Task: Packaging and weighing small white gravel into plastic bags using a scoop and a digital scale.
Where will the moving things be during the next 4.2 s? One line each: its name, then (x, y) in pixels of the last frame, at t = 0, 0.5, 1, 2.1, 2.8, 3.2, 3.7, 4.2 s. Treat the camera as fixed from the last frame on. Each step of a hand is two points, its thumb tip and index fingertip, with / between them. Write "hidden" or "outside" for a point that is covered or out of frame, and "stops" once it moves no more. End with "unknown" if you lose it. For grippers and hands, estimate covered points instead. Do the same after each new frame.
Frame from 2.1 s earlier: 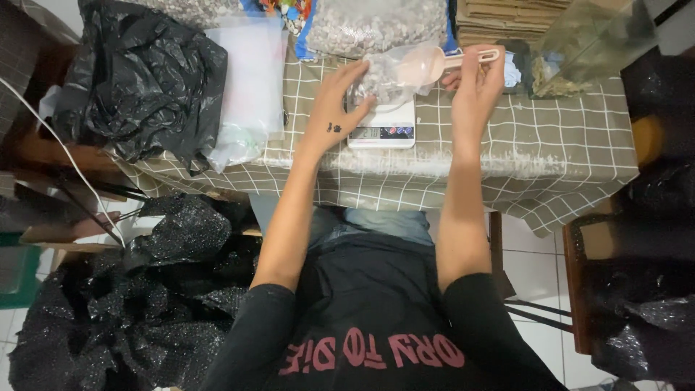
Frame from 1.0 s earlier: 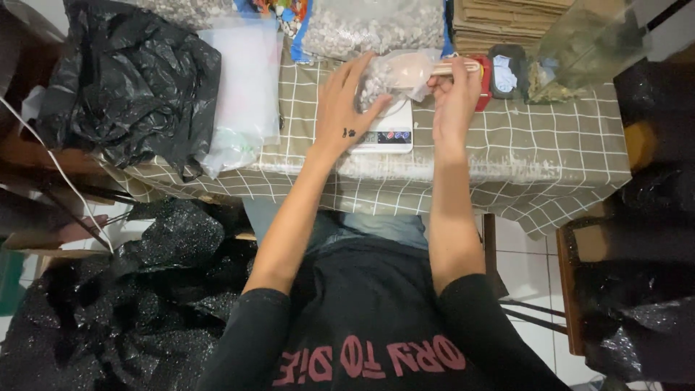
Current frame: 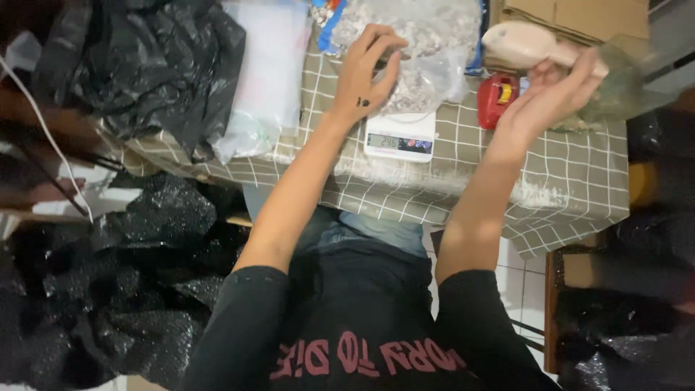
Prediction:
pale pink plastic scoop: (541, 48) (498, 7) (542, 77) (510, 82) (479, 88) (467, 84) (459, 81) (469, 83)
small clear bag of gravel: (418, 83) (418, 83) (418, 83) (452, 84) (427, 89) (424, 88) (426, 87) (451, 86)
left hand: (398, 54)/(407, 46) (391, 51)/(402, 50) (393, 58)/(407, 54) (462, 75)/(477, 44) (402, 94)/(411, 69) (408, 102)/(411, 62) (406, 94)/(417, 58) (448, 97)/(478, 81)
right hand: (588, 55)/(586, 51) (518, 10)/(512, 3) (594, 81)/(570, 81) (547, 83)/(523, 81) (524, 79)/(503, 80) (509, 73)/(487, 75) (495, 76)/(480, 74) (501, 80)/(486, 77)

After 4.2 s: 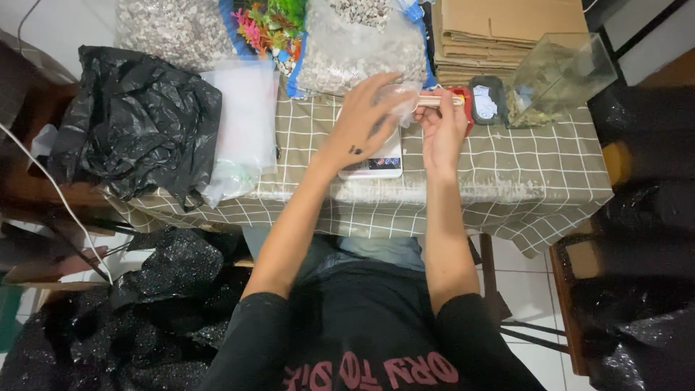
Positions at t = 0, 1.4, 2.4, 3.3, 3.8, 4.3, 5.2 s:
pale pink plastic scoop: (421, 101) (466, 78) (418, 100) (411, 92) (433, 99) (444, 88) (480, 94)
small clear bag of gravel: (397, 106) (372, 107) (372, 114) (375, 106) (389, 109) (380, 113) (379, 113)
left hand: (397, 116)/(418, 98) (337, 94)/(349, 85) (376, 140)/(372, 90) (371, 123)/(370, 95) (372, 118)/(386, 93) (372, 117)/(379, 109) (351, 100)/(363, 89)
right hand: (448, 93)/(435, 93) (503, 84)/(493, 76) (448, 88)/(438, 85) (438, 76)/(433, 78) (466, 85)/(456, 92) (483, 83)/(478, 88) (533, 92)/(517, 88)

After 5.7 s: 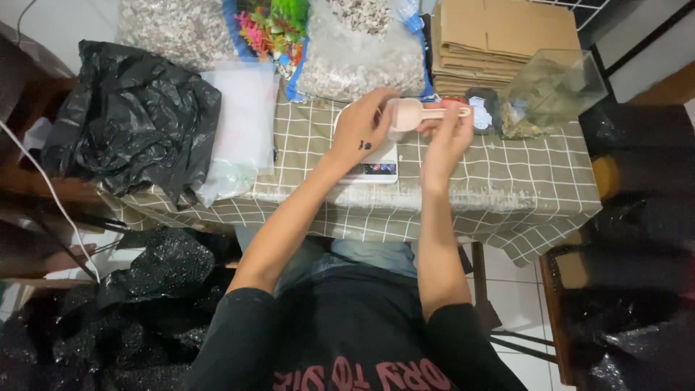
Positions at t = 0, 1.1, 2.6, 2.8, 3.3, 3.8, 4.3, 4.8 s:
pale pink plastic scoop: (425, 114) (408, 112) (416, 21) (447, 55) (421, 114) (415, 117) (408, 107) (417, 106)
small clear bag of gravel: (391, 119) (370, 121) (372, 118) (372, 118) (374, 122) (374, 126) (373, 120) (383, 115)
left hand: (391, 108)/(400, 94) (363, 133)/(363, 109) (342, 99)/(349, 95) (337, 98)/(344, 93) (358, 125)/(364, 107) (358, 141)/(370, 105) (359, 132)/(369, 105) (391, 118)/(411, 94)
right hand: (456, 105)/(444, 105) (441, 100)/(428, 101) (427, 21)/(420, 14) (472, 59)/(467, 51) (464, 108)/(448, 104) (454, 109)/(436, 104) (444, 92)/(431, 94) (456, 95)/(444, 98)

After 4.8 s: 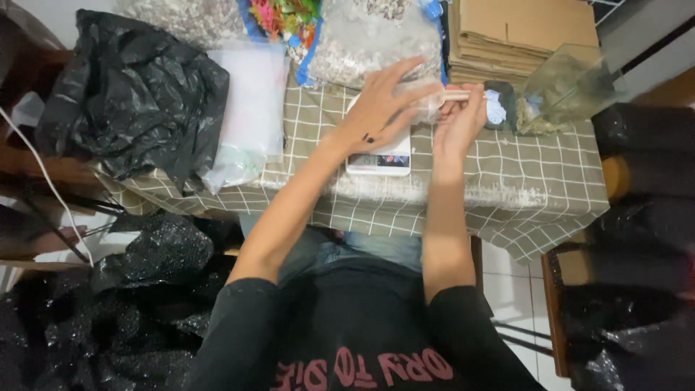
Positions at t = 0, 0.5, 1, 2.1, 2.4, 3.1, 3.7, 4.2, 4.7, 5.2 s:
pale pink plastic scoop: (437, 97) (459, 49) (477, 41) (431, 100) (425, 98) (430, 100) outside (476, 71) (442, 99) (446, 95)
small clear bag of gravel: (408, 105) (394, 94) (394, 103) (394, 111) (392, 111) (397, 109) (395, 104) (385, 104) (385, 104) (388, 109)
left hand: (417, 109)/(440, 84) (373, 104)/(382, 96) (371, 80)/(382, 72) (375, 118)/(401, 84) (379, 116)/(400, 81) (402, 128)/(407, 81) (388, 112)/(404, 71) (363, 81)/(382, 49) (360, 79)/(378, 59) (359, 82)/(378, 70)
right hand: (479, 87)/(465, 90) (506, 47)/(495, 52) (513, 49)/(508, 35) (473, 85)/(451, 89) (463, 80)/(441, 88) (469, 86)/(452, 90) outside (527, 71)/(514, 62) (487, 80)/(466, 82) (488, 75)/(467, 80)

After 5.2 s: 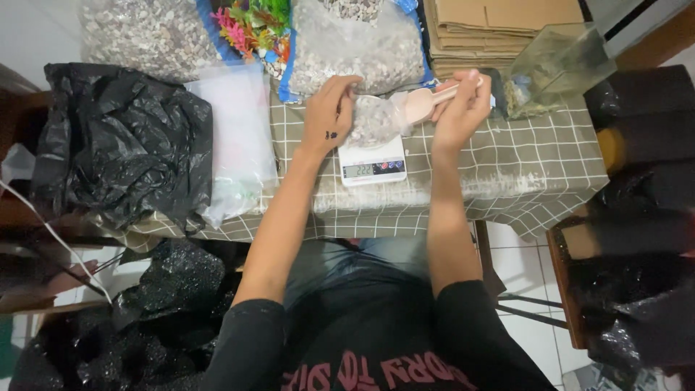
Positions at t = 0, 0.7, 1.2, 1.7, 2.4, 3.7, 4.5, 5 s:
pale pink plastic scoop: (434, 99) (407, 94) (411, 95) (409, 96) (419, 99) (431, 91) (416, 92) (407, 91)
left hand: (343, 96)/(361, 81) (351, 107)/(366, 92) (360, 112)/(383, 92) (367, 116)/(396, 83) (404, 127)/(403, 100) (359, 103)/(373, 77) (393, 124)/(383, 78) (398, 132)/(389, 86)
right hand: (474, 75)/(454, 80) (441, 76)/(424, 84) (450, 80)/(435, 82) (447, 77)/(431, 81) (461, 79)/(443, 83) (477, 68)/(458, 56) (458, 65)/(436, 70) (441, 66)/(425, 74)

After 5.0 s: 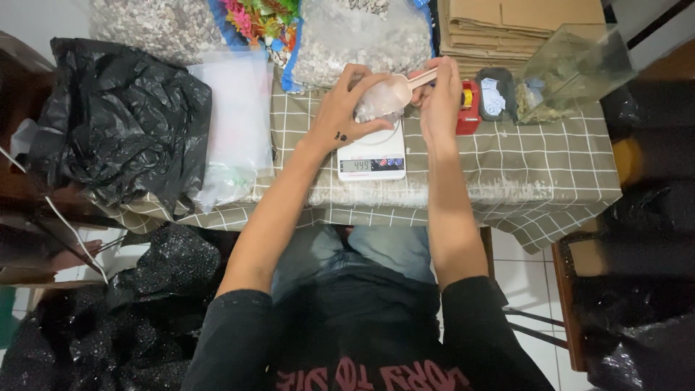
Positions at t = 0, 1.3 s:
left hand: (395, 126)/(389, 77) (361, 93)/(370, 72)
right hand: (445, 61)/(429, 68) (465, 65)/(443, 66)

